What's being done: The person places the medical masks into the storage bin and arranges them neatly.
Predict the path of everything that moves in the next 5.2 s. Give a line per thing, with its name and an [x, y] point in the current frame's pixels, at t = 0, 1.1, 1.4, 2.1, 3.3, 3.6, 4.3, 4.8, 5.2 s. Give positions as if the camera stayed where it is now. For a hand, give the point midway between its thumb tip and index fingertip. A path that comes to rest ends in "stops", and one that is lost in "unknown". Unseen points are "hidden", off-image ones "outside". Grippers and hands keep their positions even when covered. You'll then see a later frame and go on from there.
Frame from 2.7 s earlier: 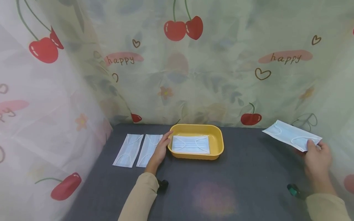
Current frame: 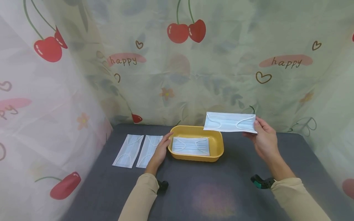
light blue medical mask: [230, 122] [210, 125] [203, 125] [193, 132] [188, 140] [190, 142] [190, 144] stops
right hand: [250, 117] [227, 117] [220, 116] [208, 122] [202, 130] [204, 131] [204, 129] [200, 130] [199, 131]

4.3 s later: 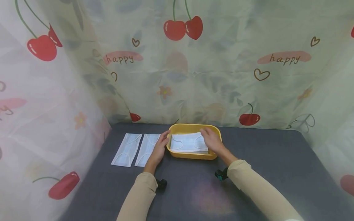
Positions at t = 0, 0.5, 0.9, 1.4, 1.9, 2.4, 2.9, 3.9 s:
right hand: [202, 127] [198, 128] [198, 130] [208, 133] [213, 138] [214, 139] [216, 139] [217, 139]

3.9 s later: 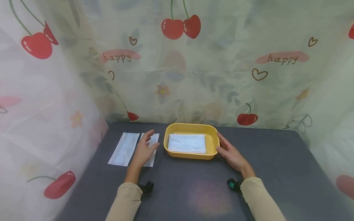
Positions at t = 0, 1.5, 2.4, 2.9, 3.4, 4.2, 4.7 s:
light blue medical mask: [149, 147] [147, 148] [146, 144] [142, 137] [145, 131] [166, 125] [175, 128]
left hand: [157, 135] [143, 150] [136, 140] [130, 131] [132, 123] [153, 120] [163, 120]

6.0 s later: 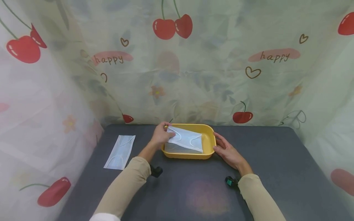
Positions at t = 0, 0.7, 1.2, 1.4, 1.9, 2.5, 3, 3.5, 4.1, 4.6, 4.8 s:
left hand: [174, 129] [174, 129] [173, 129] [172, 128] [168, 128] [154, 130] [146, 132] [137, 137] [122, 144] [118, 149] [116, 151]

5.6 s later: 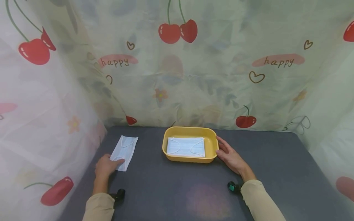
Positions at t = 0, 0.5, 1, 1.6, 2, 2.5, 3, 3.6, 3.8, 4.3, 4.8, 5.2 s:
light blue medical mask: [123, 153] [125, 150] [125, 146] [128, 140] [130, 137] [135, 133] [145, 132] [161, 129] [164, 129] [170, 126] [178, 129] [185, 133]
left hand: [120, 158] [119, 151] [117, 146] [118, 139] [119, 134] [123, 128] [133, 125] [149, 122] [153, 121] [158, 119] [167, 120] [175, 122]

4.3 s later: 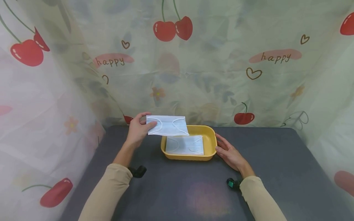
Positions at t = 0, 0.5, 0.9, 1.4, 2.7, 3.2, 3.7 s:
light blue medical mask: [167, 125] [176, 128] [182, 131] [186, 136] [185, 141] [185, 143] [185, 144]
left hand: [156, 118] [165, 119] [173, 121] [178, 125] [176, 132] [174, 132] [173, 130]

